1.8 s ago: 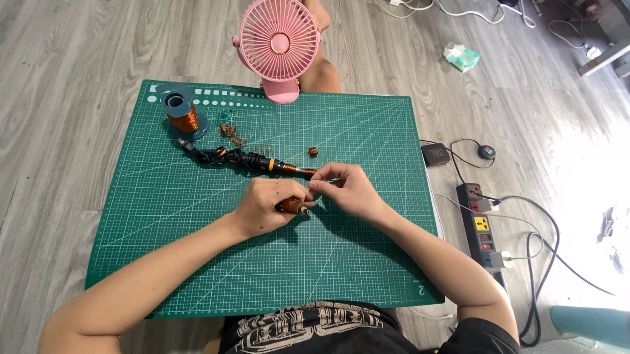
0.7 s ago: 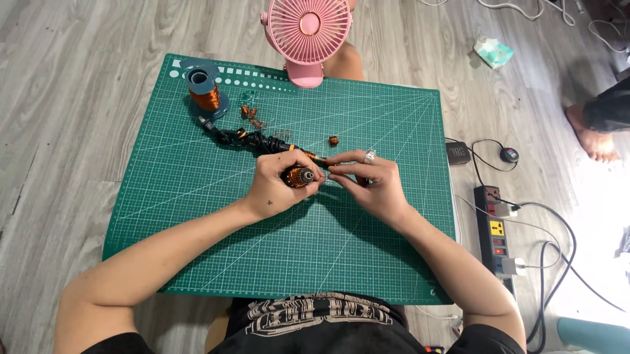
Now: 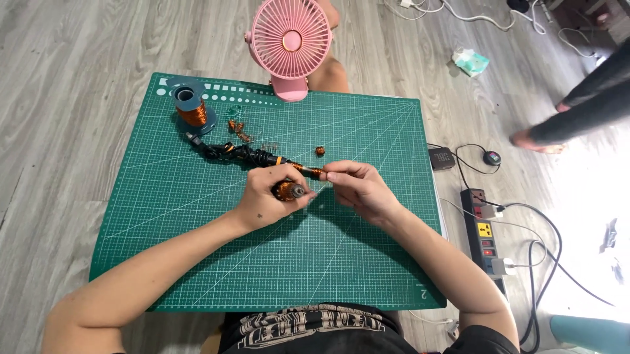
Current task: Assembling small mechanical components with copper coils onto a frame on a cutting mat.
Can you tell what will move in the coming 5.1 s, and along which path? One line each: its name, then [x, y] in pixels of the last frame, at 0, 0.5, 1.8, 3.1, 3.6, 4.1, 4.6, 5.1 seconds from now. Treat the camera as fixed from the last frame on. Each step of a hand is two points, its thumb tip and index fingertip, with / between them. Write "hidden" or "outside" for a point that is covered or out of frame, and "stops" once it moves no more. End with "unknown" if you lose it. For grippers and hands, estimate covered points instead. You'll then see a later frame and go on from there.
copper-wound motor armature: [288, 191] [286, 182] [292, 176] [315, 193] [316, 197] [308, 188] [304, 174] [313, 195]
thin copper wire strand with tangled end: [350, 186] [349, 184] [340, 214] [360, 210] [366, 211] [359, 207] hidden hidden
left hand: [308, 191]/[304, 191] [314, 194]/[299, 187] [305, 183]/[303, 180] [319, 200]/[320, 185] [318, 205]/[320, 187] [316, 196]/[316, 176] [311, 182]/[310, 159] [312, 204]/[321, 181]
right hand: [330, 176]/[327, 167] [318, 191]/[320, 181] [328, 176]/[323, 176] [337, 177]/[322, 178] [338, 178]/[321, 177] [335, 171]/[325, 172] [325, 184]/[317, 186] [326, 183]/[323, 185]

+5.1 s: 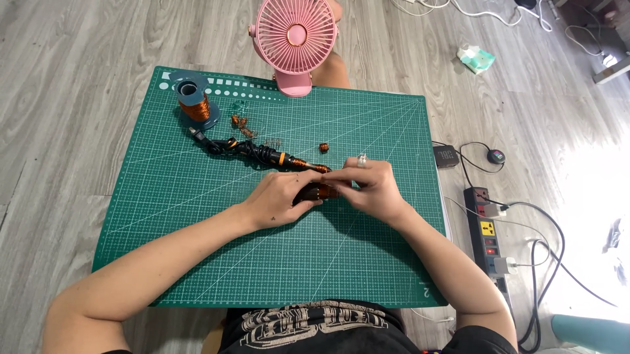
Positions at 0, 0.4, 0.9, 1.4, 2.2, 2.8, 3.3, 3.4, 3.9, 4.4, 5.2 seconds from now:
copper-wound motor armature: [315, 192] [316, 194] [316, 192] [308, 178] [314, 184] [319, 195] [308, 173] [306, 170] [316, 190] [309, 172] [314, 184]
left hand: [314, 201]/[323, 178] [320, 202]/[326, 182] [320, 200]/[328, 175] [314, 187]/[319, 166] [320, 192]/[323, 171] [318, 200]/[330, 179] [314, 183]/[318, 158] [313, 180]/[318, 156] [320, 203]/[327, 178] [313, 181]/[313, 163] [318, 192]/[322, 171]
right hand: [329, 180]/[326, 182] [331, 181]/[327, 178] [335, 177]/[331, 181] [330, 191]/[325, 194] [331, 184]/[327, 187] [333, 173]/[331, 174] [330, 177]/[324, 172] [334, 175]/[324, 170] [332, 169]/[329, 165] [329, 181]/[324, 185] [331, 182]/[328, 182]

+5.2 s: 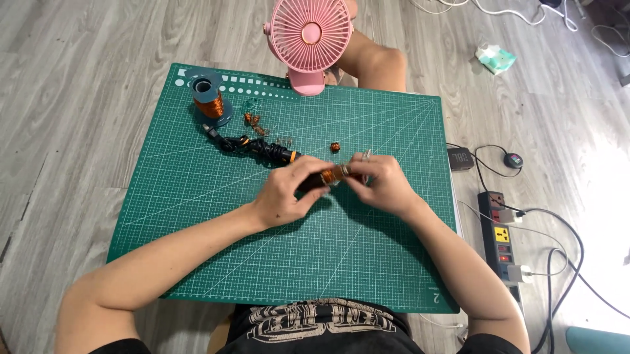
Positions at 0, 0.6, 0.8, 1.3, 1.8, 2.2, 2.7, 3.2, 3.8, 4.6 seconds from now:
copper-wound motor armature: [324, 178] [332, 193] [328, 182] [325, 185] [321, 176] [315, 159] [326, 186] [332, 212] [311, 165] [317, 171]
left hand: [328, 186]/[333, 165] [329, 201]/[334, 180] [330, 188]/[337, 168] [329, 195]/[334, 170] [328, 187]/[334, 161] [313, 163]/[325, 146] [332, 192]/[336, 172] [329, 218]/[342, 206] [307, 169]/[316, 158] [311, 175]/[321, 164]
right hand: [341, 176]/[339, 176] [346, 168]/[344, 170] [346, 171]/[343, 170] [344, 171]/[341, 174] [347, 164]/[343, 167] [333, 172]/[333, 172] [336, 177]/[340, 185] [340, 173]/[333, 178] [336, 185]/[333, 176] [352, 157]/[350, 146]

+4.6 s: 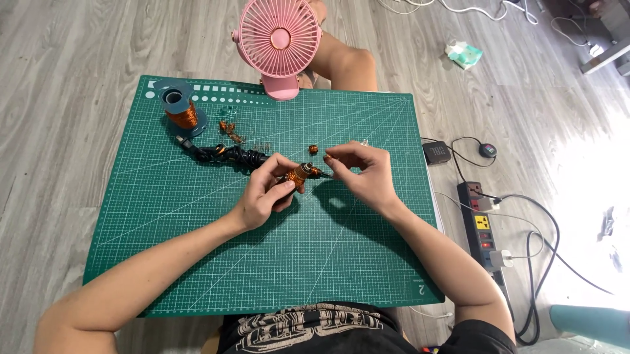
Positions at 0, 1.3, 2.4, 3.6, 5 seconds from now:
copper-wound motor armature: [295, 178] [282, 170] [281, 171] [268, 166] [293, 185]
left hand: [290, 182]/[299, 171] [302, 181]/[296, 168] [302, 189]/[297, 171] [293, 172]/[282, 162] [309, 188]/[302, 179]
right hand: [329, 162]/[326, 151] [319, 191]/[314, 185] [319, 174]/[316, 161] [327, 200]/[305, 175] [326, 165]/[314, 157]

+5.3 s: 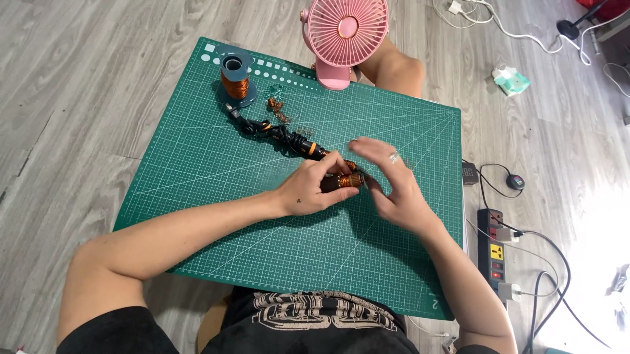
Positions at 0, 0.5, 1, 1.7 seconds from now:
copper-wound motor armature: [341, 182] [338, 170] [330, 157] [345, 191]
left hand: [356, 189]/[346, 174] [354, 177]/[344, 164] [342, 160]/[335, 152] [344, 202]/[349, 183]
right hand: [370, 175]/[351, 146] [369, 175]/[362, 174] [358, 180]/[349, 168] [364, 180]/[362, 174]

